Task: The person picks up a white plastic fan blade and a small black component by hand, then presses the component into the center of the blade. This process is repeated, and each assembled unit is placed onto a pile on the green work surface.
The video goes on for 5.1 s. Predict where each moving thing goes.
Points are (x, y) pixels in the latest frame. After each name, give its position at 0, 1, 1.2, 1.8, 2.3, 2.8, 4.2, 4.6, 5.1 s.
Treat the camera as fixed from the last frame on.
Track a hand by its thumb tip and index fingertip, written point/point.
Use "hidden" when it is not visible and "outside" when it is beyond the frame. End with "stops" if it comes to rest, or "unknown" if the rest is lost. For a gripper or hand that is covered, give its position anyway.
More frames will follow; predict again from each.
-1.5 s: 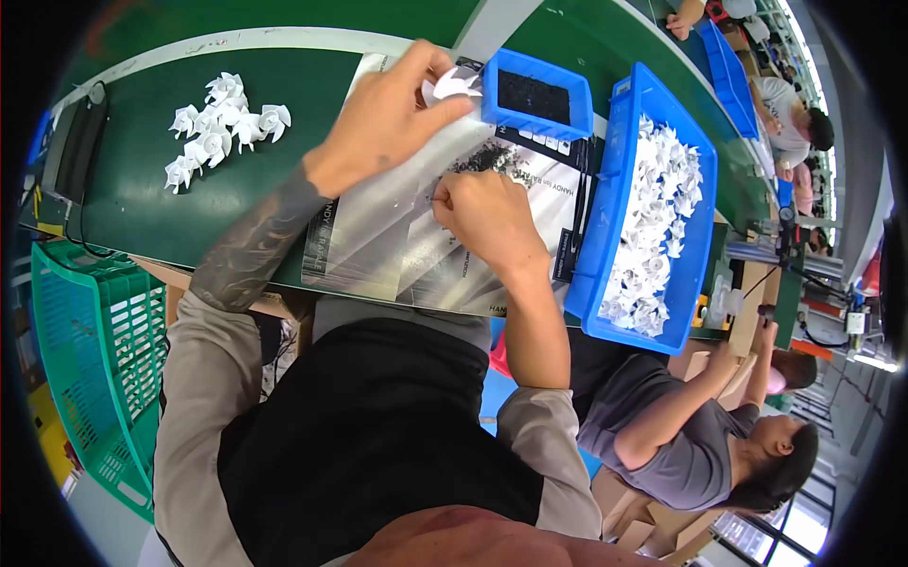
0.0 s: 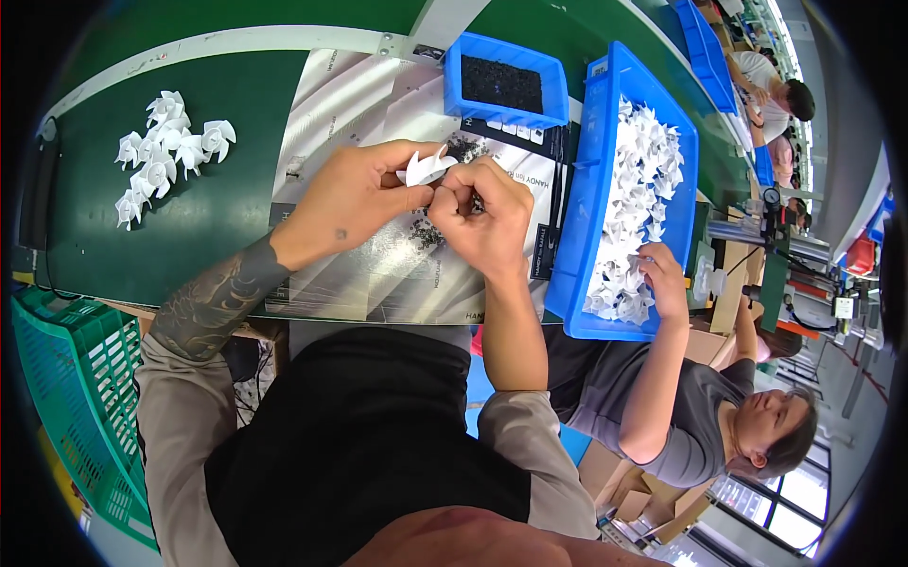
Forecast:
white plastic fan blade: (427, 167) (431, 163) (429, 165) (421, 156) (421, 154) (423, 143) hidden hidden hidden
white plastic fan blade: (217, 137) (217, 137) (217, 137) (217, 137) (217, 137) (217, 137) (366, 75) (340, 91) (404, 163)
left hand: (421, 197)/(439, 152) (406, 191)/(443, 143) (409, 192)/(440, 145) (424, 181)/(444, 148) (411, 175)/(430, 139) (417, 161)/(434, 129) (383, 101)/(373, 76) (369, 99)/(370, 79) (410, 189)/(433, 130)
right hand: (450, 187)/(453, 186) (444, 178)/(449, 178) (436, 181)/(451, 158) (438, 179)/(453, 143) (428, 170)/(435, 161) (461, 158)/(466, 146) (400, 192)/(403, 191) (388, 201)/(395, 197) (436, 187)/(441, 190)

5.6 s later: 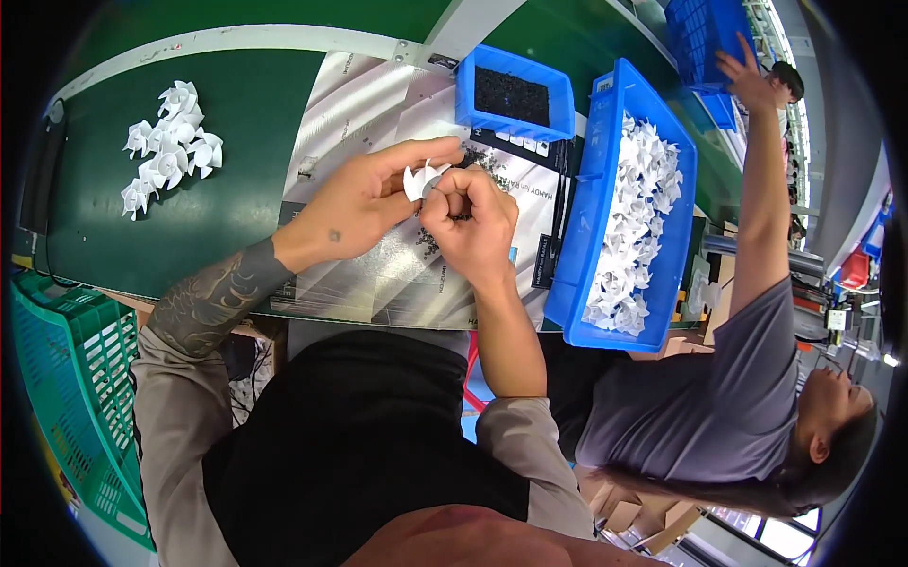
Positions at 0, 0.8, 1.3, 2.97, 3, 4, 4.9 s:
white plastic fan blade: (180, 101) (180, 101) (180, 101) (332, 25) (374, 43) (425, 158) (434, 171)
left hand: (415, 204)/(452, 145) (416, 197)/(451, 138) (403, 194)/(437, 141) (346, 38)/(338, 15) (368, 57)/(361, 33) (424, 180)/(442, 130) (415, 196)/(443, 148)
right hand: (436, 185)/(444, 189) (430, 189)/(445, 175) (427, 185)/(431, 176) (456, 173)/(458, 163) (454, 169)/(456, 159) (442, 178)/(449, 175) (436, 177)/(460, 150)

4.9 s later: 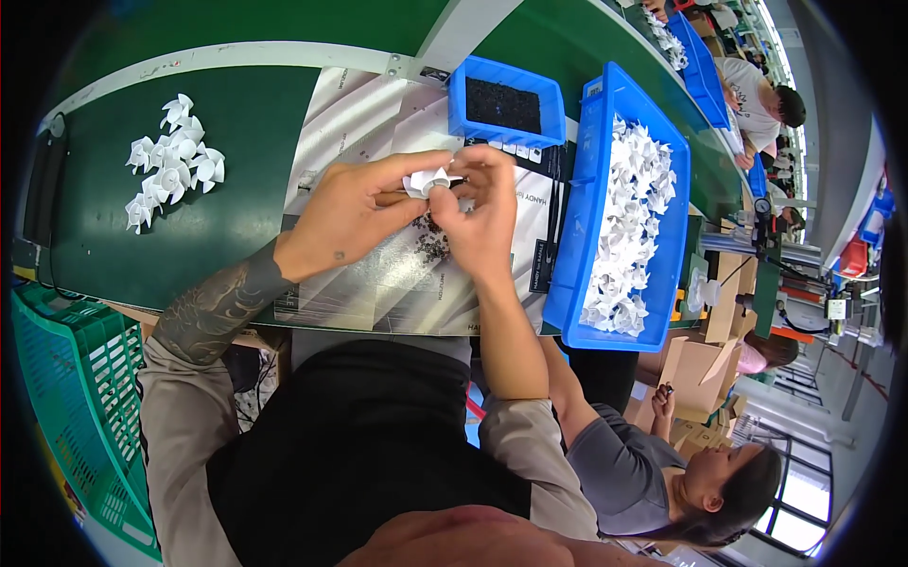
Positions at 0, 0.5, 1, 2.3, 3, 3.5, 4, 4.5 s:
white plastic fan blade: (428, 181) (419, 171) (415, 168) hidden hidden hidden hidden hidden
white plastic fan blade: (177, 111) (177, 111) (177, 111) (183, 87) (349, 68) (418, 154) (426, 166) (421, 176)
left hand: (411, 206)/(436, 159) (406, 199)/(424, 144) (405, 197)/(420, 144) (183, 90)/(178, 70) (348, 87)/(349, 39) (398, 163)/(419, 118) (393, 185)/(427, 146) (392, 188)/(429, 156)
right hand: (431, 187)/(452, 160) (432, 184)/(441, 173) (436, 182)/(431, 173) (467, 159)/(463, 154) (369, 141)/(372, 136) (437, 180)/(445, 177) (424, 180)/(438, 176) (424, 181)/(444, 162)

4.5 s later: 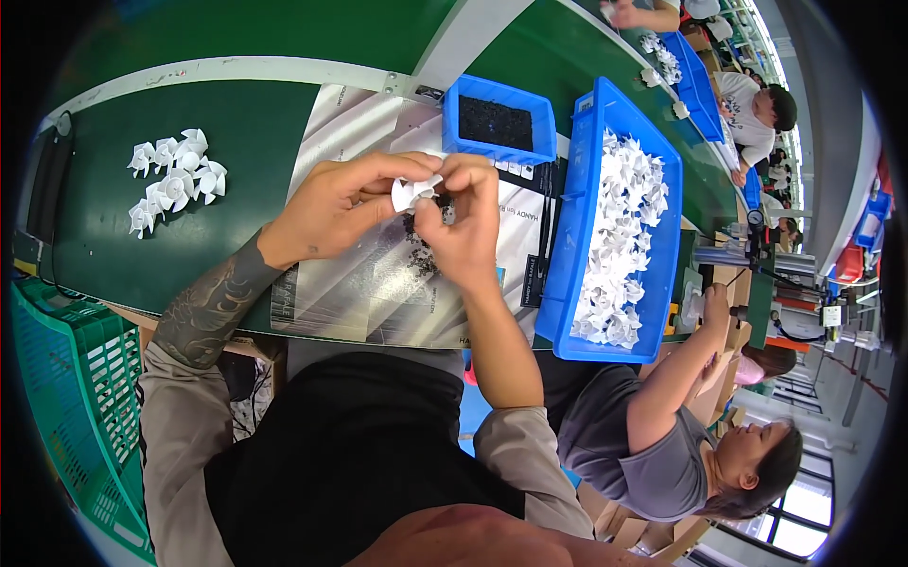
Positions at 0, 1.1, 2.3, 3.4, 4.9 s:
white plastic fan blade: (142, 157) (142, 157) hidden (407, 106) (429, 184)
left hand: (388, 203)/(423, 172) (392, 200)/(414, 165) (249, 121)/(246, 94) (388, 110)/(395, 71) (417, 202)/(444, 160)
right hand: (419, 197)/(439, 178) (424, 188)/(424, 177) (484, 165)/(484, 154) (411, 187)/(414, 178) (432, 191)/(449, 196)

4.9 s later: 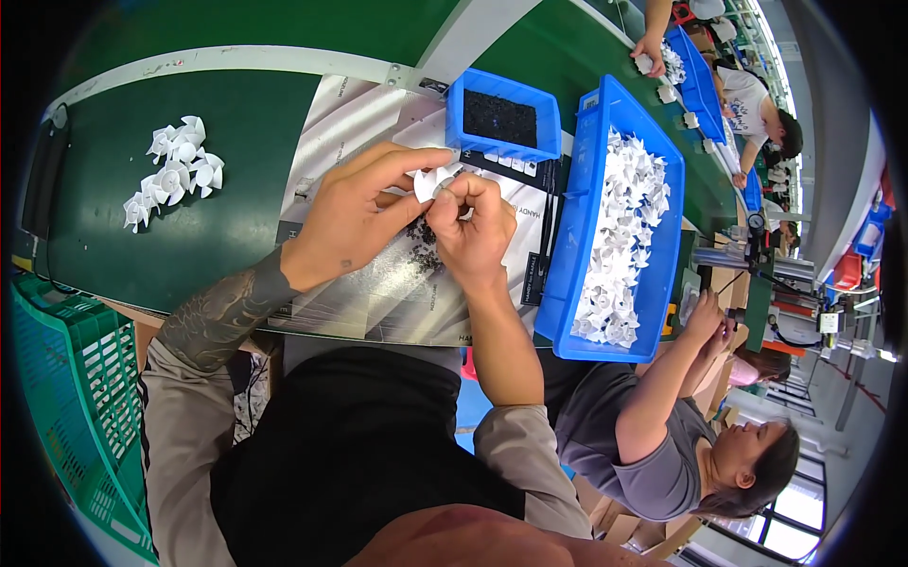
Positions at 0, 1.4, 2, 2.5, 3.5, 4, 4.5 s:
white plastic fan blade: (433, 181) (415, 171) (420, 164) (645, 304) hidden hidden hidden
white plastic fan blade: (182, 150) (182, 150) (182, 150) (182, 150) hidden hidden (364, 60)
left hand: (418, 198)/(448, 156) (404, 188)/(423, 147) (410, 179)/(421, 132) (632, 319)/(660, 307) (195, 128)/(190, 105) (236, 138)/(231, 109) (370, 80)/(357, 57)
right hand: (433, 187)/(451, 193) (425, 181)/(432, 177) (439, 176)/(439, 161) (478, 164)/(475, 157) (433, 170)/(429, 165) (477, 141)/(476, 136) (370, 158)/(375, 154)

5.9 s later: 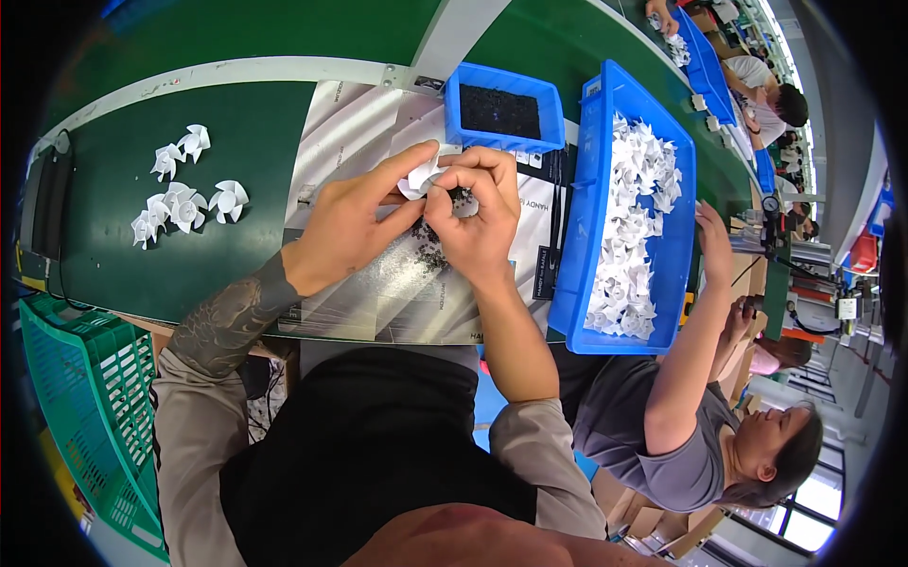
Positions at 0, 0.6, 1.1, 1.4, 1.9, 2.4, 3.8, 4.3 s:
white plastic fan blade: (194, 140) (194, 140) (194, 140) (194, 140) (194, 140) (194, 140) (208, 125) (388, 84)
left hand: (418, 207)/(433, 144) (414, 202)/(428, 143) (414, 207)/(427, 152) (416, 206)/(425, 146) (415, 191)/(420, 135) (404, 192)/(418, 145) (212, 126)/(203, 112) (361, 80)/(365, 64)
right hand: (431, 188)/(443, 180) (429, 187)/(439, 180) (425, 190)/(442, 161) (427, 186)/(438, 161) (437, 181)/(447, 159) (422, 183)/(423, 167) (461, 166)/(461, 158) (415, 191)/(419, 191)

